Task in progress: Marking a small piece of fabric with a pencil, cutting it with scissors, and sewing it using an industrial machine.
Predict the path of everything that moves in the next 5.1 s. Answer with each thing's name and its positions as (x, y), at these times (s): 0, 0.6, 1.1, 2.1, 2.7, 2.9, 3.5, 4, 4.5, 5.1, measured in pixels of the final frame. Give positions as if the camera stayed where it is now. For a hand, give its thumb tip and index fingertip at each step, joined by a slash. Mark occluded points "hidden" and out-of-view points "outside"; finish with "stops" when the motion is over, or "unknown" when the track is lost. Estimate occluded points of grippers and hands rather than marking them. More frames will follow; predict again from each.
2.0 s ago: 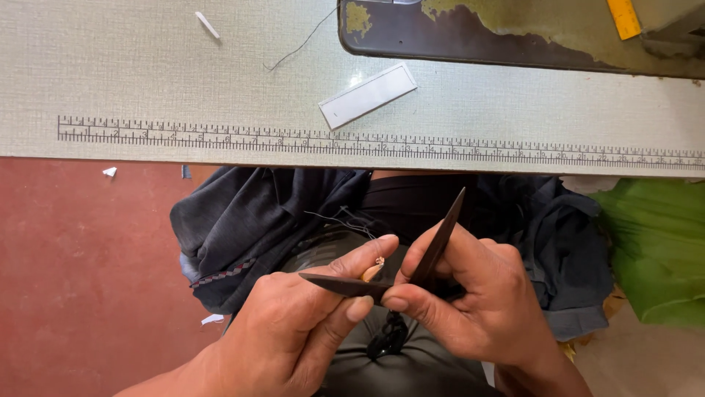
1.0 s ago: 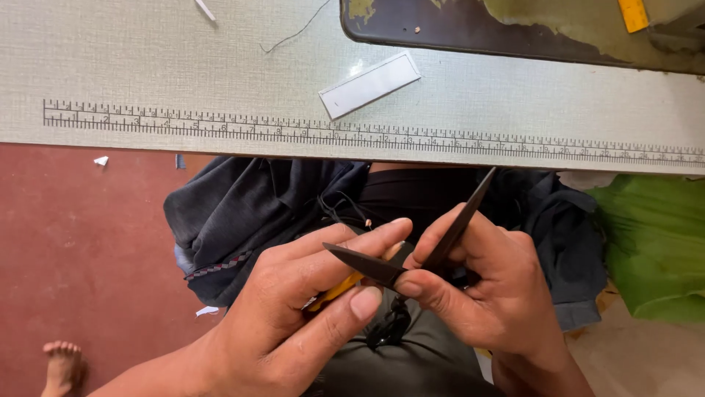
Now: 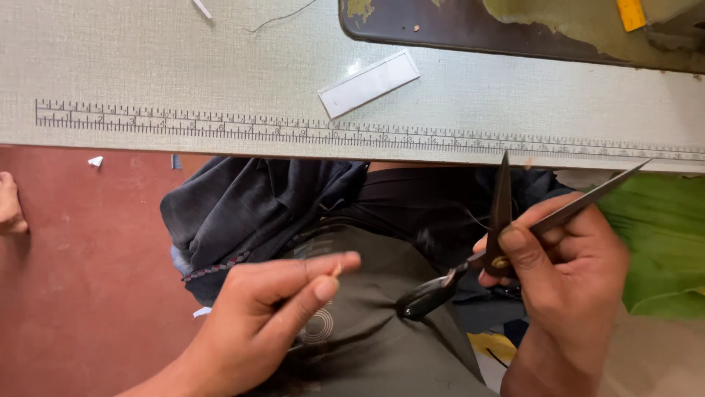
black tailor's scissors: (498, 258) (411, 274) (440, 261) (408, 298) (477, 279) (428, 285) (414, 285) (447, 280) (409, 278) (507, 268)
yellow pencil: (335, 272) (396, 251) (367, 285) (390, 279) (327, 286) (357, 264) (393, 270) (363, 249) (350, 288) (319, 266)
left hand: (334, 284)/(356, 257) (384, 291)/(416, 223) (361, 304)/(386, 278) (372, 314)/(401, 251) (325, 300)/(350, 258) (347, 281)/(388, 219) (380, 301)/(408, 254) (350, 277)/(381, 210) (379, 297)/(412, 223) (312, 284)/(341, 242)
right hand: (499, 225)/(511, 229) (404, 271)/(425, 256) (449, 235)/(463, 235) (396, 291)/(420, 279) (466, 242)/(489, 239) (420, 270)/(440, 257) (403, 282)/(428, 271) (435, 259)/(460, 247) (393, 273)/(421, 251) (504, 222)/(519, 228)

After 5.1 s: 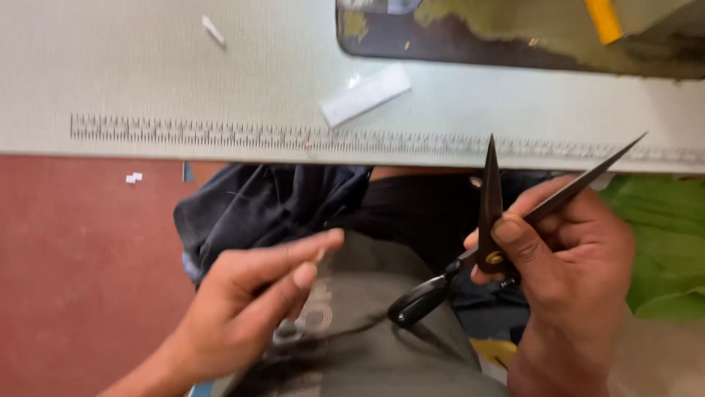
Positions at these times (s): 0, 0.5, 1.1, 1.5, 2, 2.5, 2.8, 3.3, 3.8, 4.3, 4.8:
black tailor's scissors: (493, 256) (398, 269) (427, 269) (415, 276) (408, 270) (402, 271) (400, 281) (436, 265) (400, 269) (438, 268) (400, 270)
yellow pencil: (319, 257) (332, 269) (355, 271) (350, 247) (348, 255) (345, 265) (342, 259) (339, 251) (344, 254) hidden hidden
left hand: (313, 273)/(339, 235) (352, 282)/(390, 212) (349, 288)/(379, 262) (346, 261)/(378, 219) (357, 275)/(376, 257) (370, 273)/(392, 252) (368, 286)/(388, 253) (337, 268)/(365, 228) (356, 266)/(393, 212) (333, 281)/(363, 239) (354, 263)/(388, 229)
right hand: (488, 213)/(504, 219) (382, 263)/(406, 245) (414, 248)/(436, 242) (402, 258)/(422, 245) (401, 259)/(421, 249) (386, 265)/(409, 253) (388, 273)/(409, 265) (426, 241)/(447, 236) (386, 260)/(405, 247) (423, 244)/(443, 239) (390, 258)/(407, 249)

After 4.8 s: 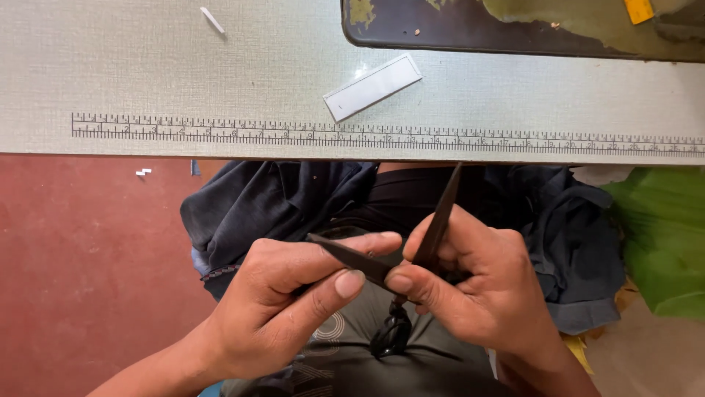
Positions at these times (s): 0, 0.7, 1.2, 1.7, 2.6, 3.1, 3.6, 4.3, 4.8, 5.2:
black tailor's scissors: (405, 282) (416, 276) (397, 288) (400, 287) (399, 281) (401, 281) (445, 241) (598, 33) (576, 38) (576, 38)
yellow pencil: hidden (334, 285) (352, 257) (328, 269) (325, 261) (325, 258) (309, 256) (330, 199) (502, 169) (499, 37)
left hand: (356, 279)/(392, 241) (334, 295)/(367, 248) (324, 287)/(369, 233) (322, 285)/(366, 226) (315, 276)/(356, 226) (318, 271)/(356, 225) (303, 273)/(333, 233) (301, 153)/(294, 154) (406, 128)/(397, 100) (350, 172)/(331, 114)
right hand: (395, 271)/(413, 260) (399, 261)/(418, 254) (381, 277)/(402, 264) (388, 275)/(406, 261) (382, 268)/(400, 256) (379, 265)/(400, 256) (439, 209)/(451, 207) outside (482, 166)/(454, 132) (434, 19)/(405, 77)

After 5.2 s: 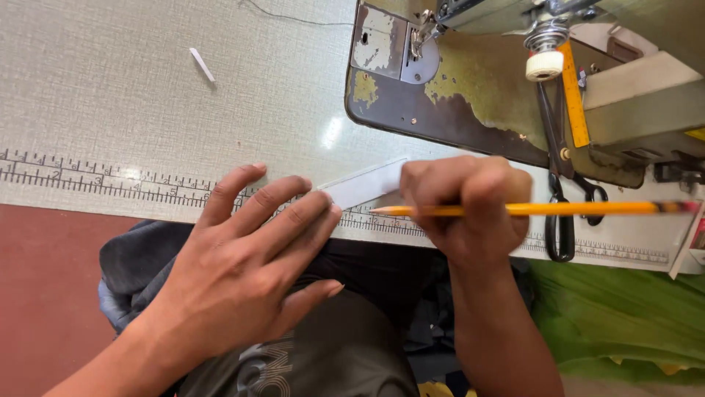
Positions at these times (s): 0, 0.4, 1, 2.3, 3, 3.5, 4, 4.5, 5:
yellow pencil: (534, 208) (500, 200) (456, 196) (449, 204) (454, 198) (455, 200) (456, 196) (461, 195) (479, 188)
white rectangular fabric label: (363, 184) (354, 187) (347, 189) (349, 190) (354, 187) (353, 186) (355, 186) (354, 184) (349, 180)
left hand: (347, 276)/(332, 207) (329, 255)/(333, 204) (315, 216)/(331, 205) (329, 192)/(332, 209) (328, 191)/(334, 208) (326, 192)/(335, 206) (326, 193)/(336, 208) (326, 195)/(338, 206) (324, 210)/(346, 194)
right hand: (484, 183)/(422, 196) (350, 178)/(394, 188) (351, 161)/(397, 198) (357, 163)/(393, 203) (363, 159)/(403, 197) (365, 161)/(399, 200) (371, 155)/(410, 197) (368, 158)/(402, 197) (362, 171)/(388, 177)

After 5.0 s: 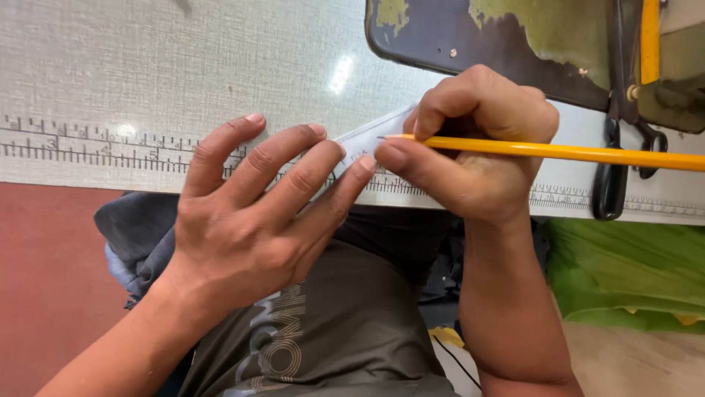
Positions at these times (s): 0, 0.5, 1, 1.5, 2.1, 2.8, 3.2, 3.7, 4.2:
yellow pencil: (551, 151) (545, 141) (536, 145) (531, 149) (543, 152) (545, 145) (539, 144) (552, 154) (546, 155)
white rectangular fabric label: (370, 139) (377, 136) (376, 137) (379, 137) (382, 135) (383, 136) (382, 136) (384, 132) (378, 140)
left hand: (345, 184)/(371, 161) (360, 181)/(378, 157) (364, 152)/(374, 161) (368, 149)/(376, 160) (369, 154)/(383, 154) (366, 153)/(382, 153) (366, 153)/(383, 153) (363, 157)/(380, 157) (364, 155)/(383, 152)
right hand: (391, 130)/(424, 137) (394, 103)/(445, 145) (392, 102)/(446, 151) (392, 103)/(443, 153) (400, 102)/(448, 152) (408, 101)/(457, 148) (407, 101)/(455, 149) (422, 98)/(466, 144) (400, 106)/(451, 155)

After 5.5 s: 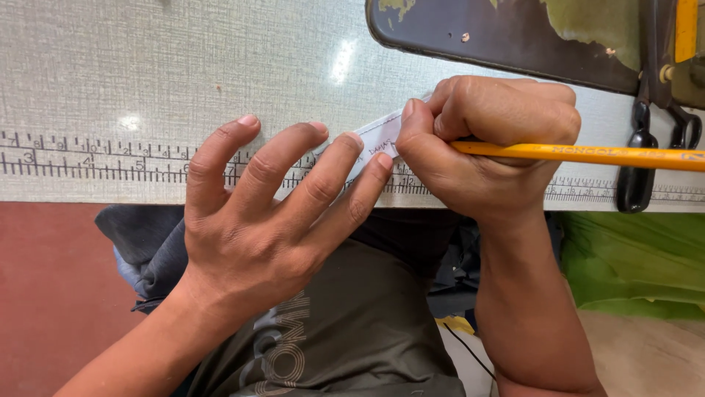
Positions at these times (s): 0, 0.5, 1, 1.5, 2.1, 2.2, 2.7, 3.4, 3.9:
yellow pencil: (567, 153) (589, 154) (578, 149) (614, 134) (597, 146) (597, 146) (666, 158) outside outside
white rectangular fabric label: (374, 139) (376, 140) (374, 142) (385, 143) (381, 143) (382, 142) (396, 140) (397, 138) (349, 210)
left hand: (359, 164)/(382, 155) (357, 169)/(381, 158) (354, 168)/(381, 156) (364, 169)/(384, 162) (365, 164)/(389, 158) (365, 165)/(391, 159) (368, 167)/(388, 166) (371, 171)/(347, 143) (356, 269)/(300, 247)
right hand: (409, 99)/(467, 158) (420, 95)/(464, 152) (416, 94)/(465, 153) (431, 81)/(479, 136) (415, 91)/(464, 144) (418, 93)/(469, 148) (539, 91)/(562, 143) outside (637, 184)/(671, 142)

